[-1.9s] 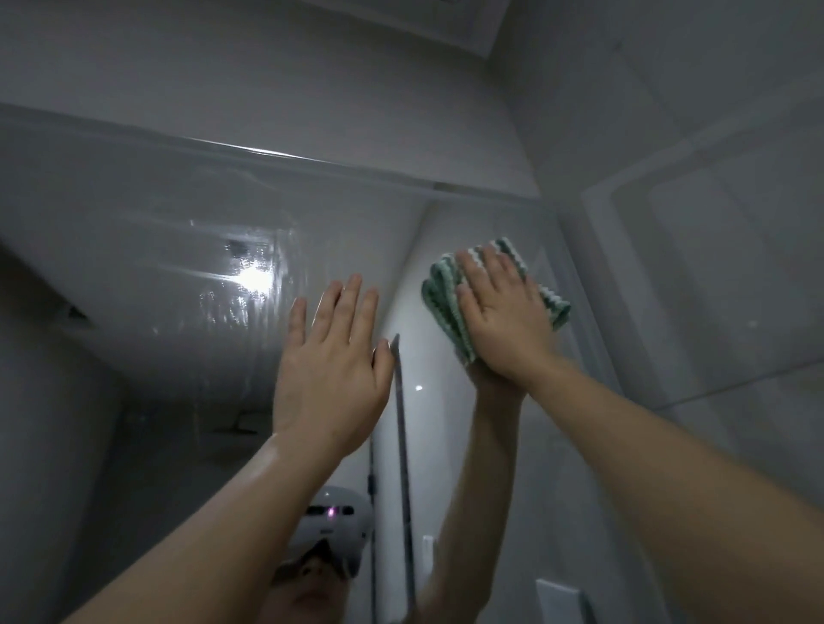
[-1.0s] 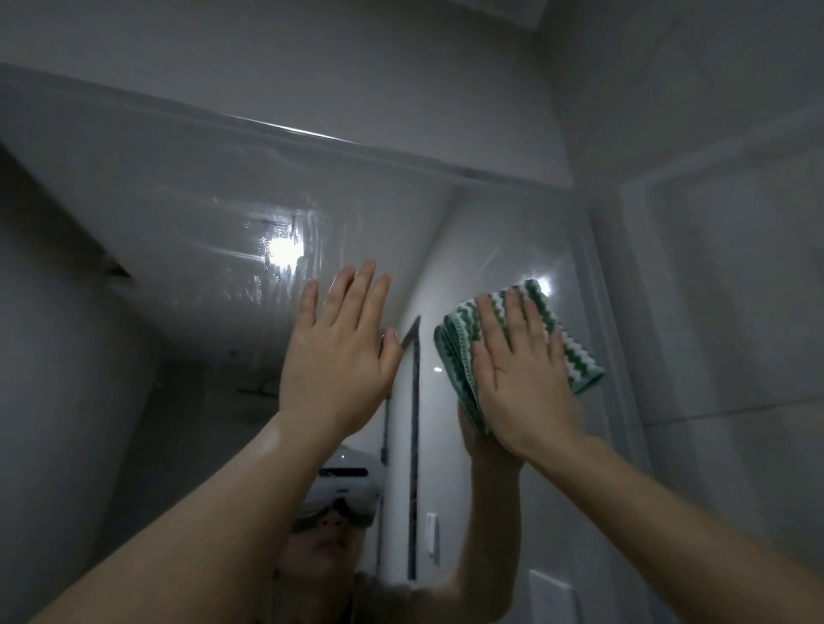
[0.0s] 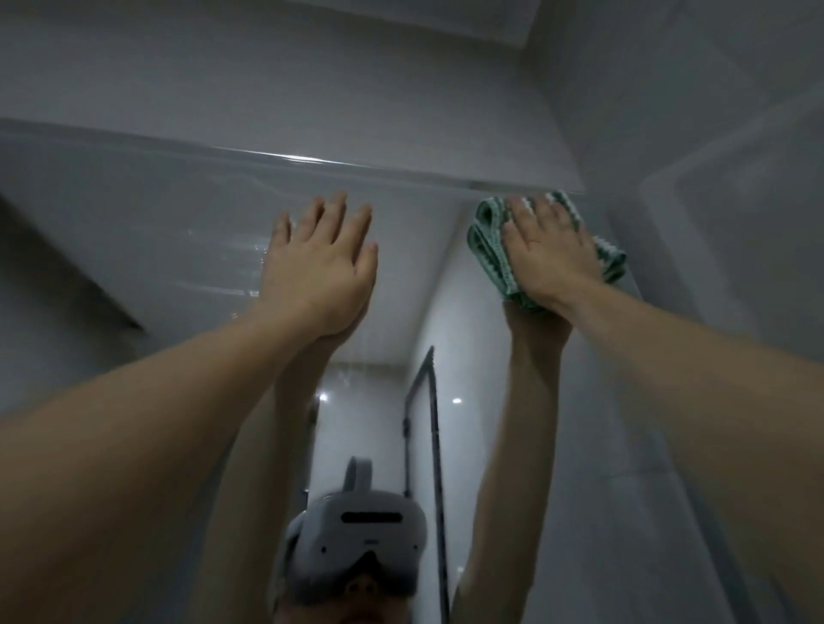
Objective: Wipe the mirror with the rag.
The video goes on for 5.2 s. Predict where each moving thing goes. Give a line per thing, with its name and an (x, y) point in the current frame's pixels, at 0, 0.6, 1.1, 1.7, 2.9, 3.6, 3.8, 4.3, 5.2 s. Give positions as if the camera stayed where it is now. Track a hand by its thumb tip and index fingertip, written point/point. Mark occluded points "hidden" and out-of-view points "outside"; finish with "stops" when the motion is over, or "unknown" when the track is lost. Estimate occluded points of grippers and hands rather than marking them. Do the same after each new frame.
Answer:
green and white striped rag: (541, 247) (476, 237) (501, 204) (514, 231) (391, 227) (143, 197) (287, 217) (111, 296) (246, 458)
left hand: (369, 236)/(365, 194) (370, 236)/(362, 190) (359, 234)/(354, 188) (376, 239)/(356, 191) outside/(21, 218) outside/(31, 231) outside/(18, 217) (17, 293)/(24, 227) outside
right hand: (509, 222)/(513, 194) (445, 211)/(455, 180) (470, 179)/(474, 160) (485, 204)/(498, 177) (354, 197)/(385, 174) (81, 178)/(100, 144) (238, 194)/(261, 161) (31, 276)/(78, 220) (200, 421)/(263, 355)

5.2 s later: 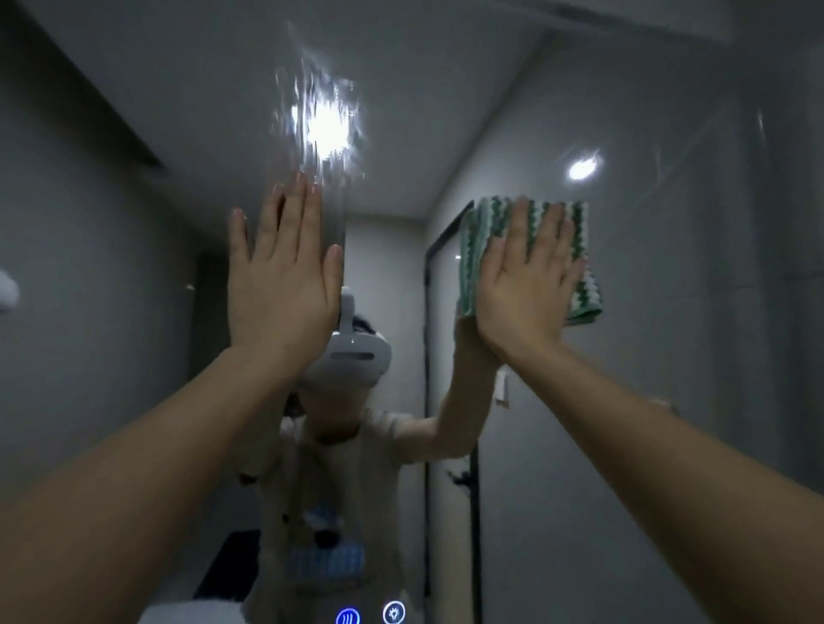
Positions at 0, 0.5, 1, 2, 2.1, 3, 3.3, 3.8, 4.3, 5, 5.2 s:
green and white striped rag: (528, 261) (439, 352) (537, 421) (564, 543) (563, 544) (505, 598) (523, 603) (477, 620) outside outside outside
left hand: (333, 240)/(307, 182) (329, 284)/(300, 222) (334, 391)/(305, 331) (324, 432)/(301, 369) (327, 432)/(301, 369) (327, 436)/(304, 374) (331, 436)/(305, 374) (331, 435)/(305, 375) (332, 436)/(307, 372) (329, 439)/(307, 374) (319, 525)/(309, 455)
right hand: (501, 236)/(530, 194) (401, 368)/(399, 309) (506, 408)/(537, 362) (537, 530)/(557, 479) (540, 530)/(561, 480) (469, 606)/(468, 542) (493, 605)/(501, 539) outside/(440, 566) outside/(404, 623) outside outside

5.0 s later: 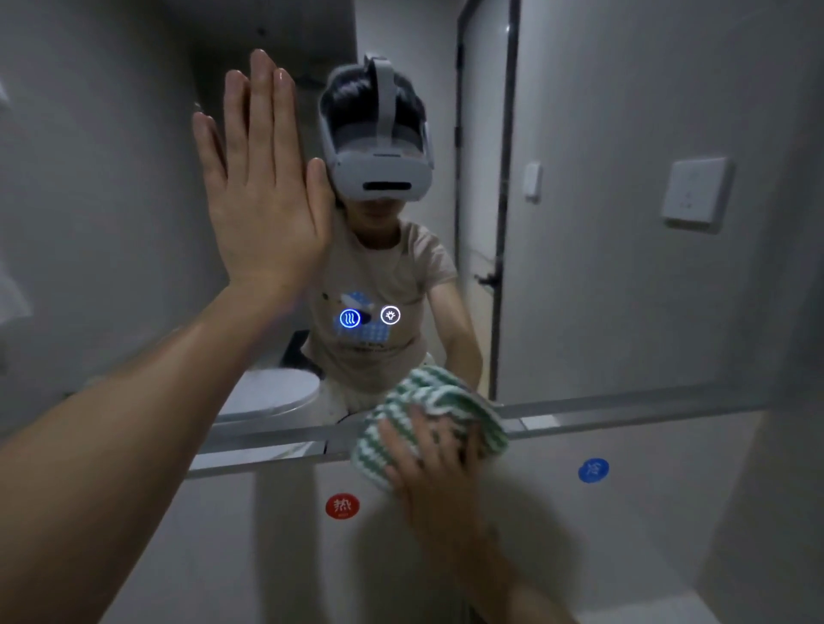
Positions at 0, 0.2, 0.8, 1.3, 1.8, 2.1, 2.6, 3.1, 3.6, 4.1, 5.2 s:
green and white striped rag: (429, 425) (375, 428) (532, 284) (488, 186) (422, 78) outside outside outside outside outside (277, 386)
left hand: (309, 152)/(269, 69) (313, 239)/(291, 170) (282, 306)/(261, 245) (284, 304)/(265, 244) (211, 162)/(173, 81) outside outside outside outside outside (189, 386)/(133, 334)
right hand: (385, 448)/(381, 406) (344, 451)/(331, 413) (501, 279)/(522, 225) (450, 182)/(473, 118) (370, 79)/(381, 4) outside outside outside outside outside (238, 395)/(237, 345)

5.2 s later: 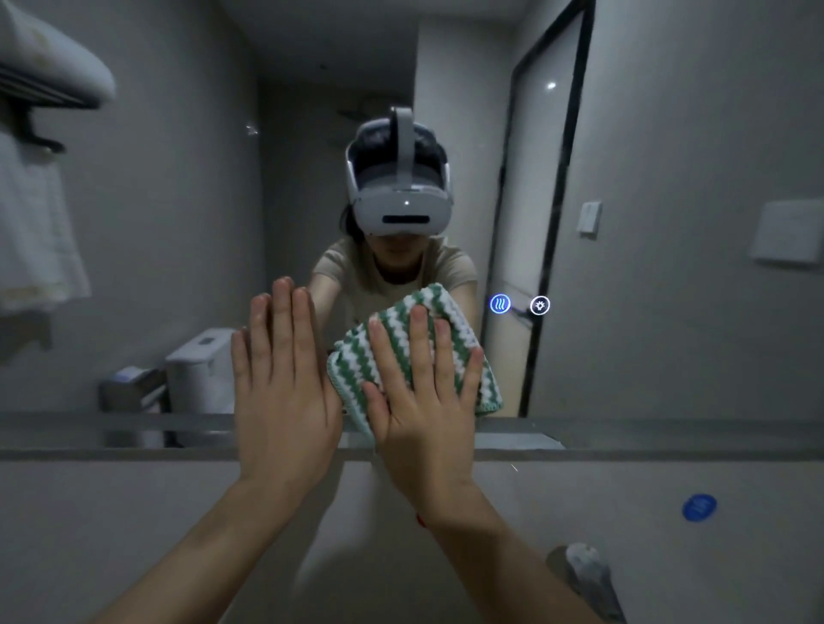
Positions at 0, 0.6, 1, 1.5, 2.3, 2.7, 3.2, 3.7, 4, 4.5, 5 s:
green and white striped rag: (415, 365) (449, 396) (354, 266) outside outside outside outside outside outside outside outside
left hand: (331, 354)/(285, 294) (332, 380)/(309, 321) (223, 231)/(198, 161) outside outside outside outside outside outside outside outside
right hand: (372, 371)/(382, 318) (410, 406)/(416, 351) (309, 276)/(316, 216) outside outside outside outside outside outside outside outside

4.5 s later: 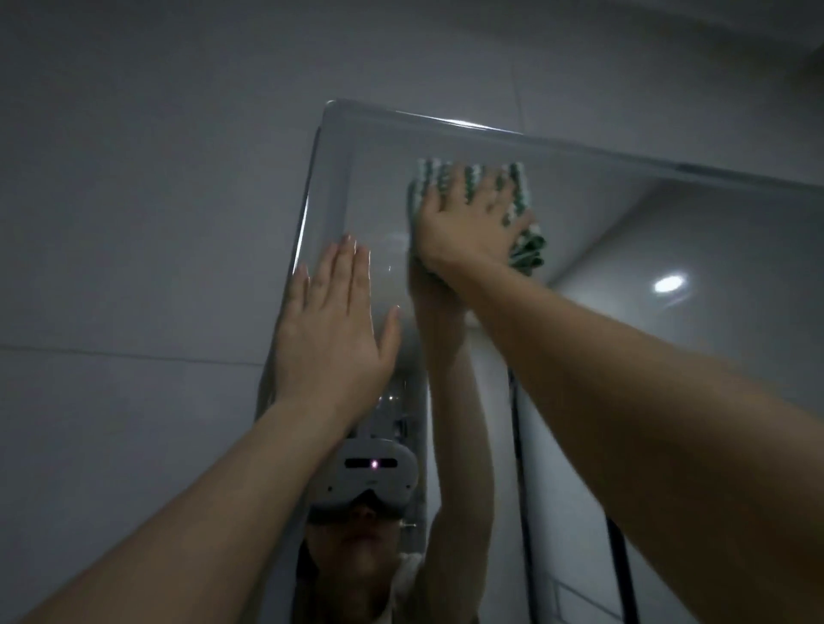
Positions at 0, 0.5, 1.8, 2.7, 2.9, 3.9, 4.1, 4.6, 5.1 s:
green and white striped rag: (474, 219) (505, 251) (574, 422) (645, 609) outside outside outside outside outside
left hand: (396, 297)/(357, 230) (384, 327)/(335, 266) (334, 464)/(296, 389) (334, 544)/(300, 453) outside/(296, 537) outside outside outside outside
right hand: (438, 188)/(464, 162) (469, 238)/(473, 197) (521, 388)/(561, 338) (587, 594)/(608, 513) outside/(541, 543) outside outside outside outside

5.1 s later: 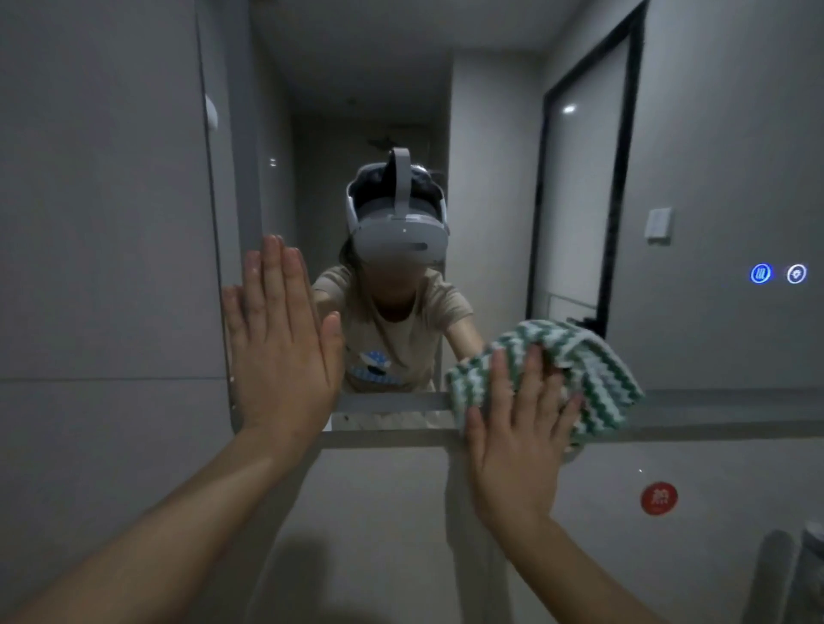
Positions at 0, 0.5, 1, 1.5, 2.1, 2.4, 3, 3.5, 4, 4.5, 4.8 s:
green and white striped rag: (543, 383) (463, 374) (427, 346) (416, 346) (418, 350) (423, 349) (437, 349) (426, 339) (420, 353) (334, 369) (311, 270)
left hand: (327, 307)/(276, 246) (326, 310)/(277, 248) (328, 307)/(283, 249) (323, 316)/(282, 254) (376, 374)/(334, 304) (388, 383)/(347, 304) (463, 364)/(414, 288) (490, 320)/(416, 286) (474, 329)/(432, 257) (362, 323)/(291, 273) (345, 208)/(256, 156)
right hand: (480, 394)/(506, 342) (422, 418)/(406, 369) (375, 375)/(369, 324) (363, 379)/(361, 320) (428, 363)/(412, 334) (452, 378)/(413, 324) (480, 369)/(424, 324) (547, 271)/(539, 203) (516, 241)/(511, 178) (511, 238)/(511, 174) (479, 195)/(479, 126)

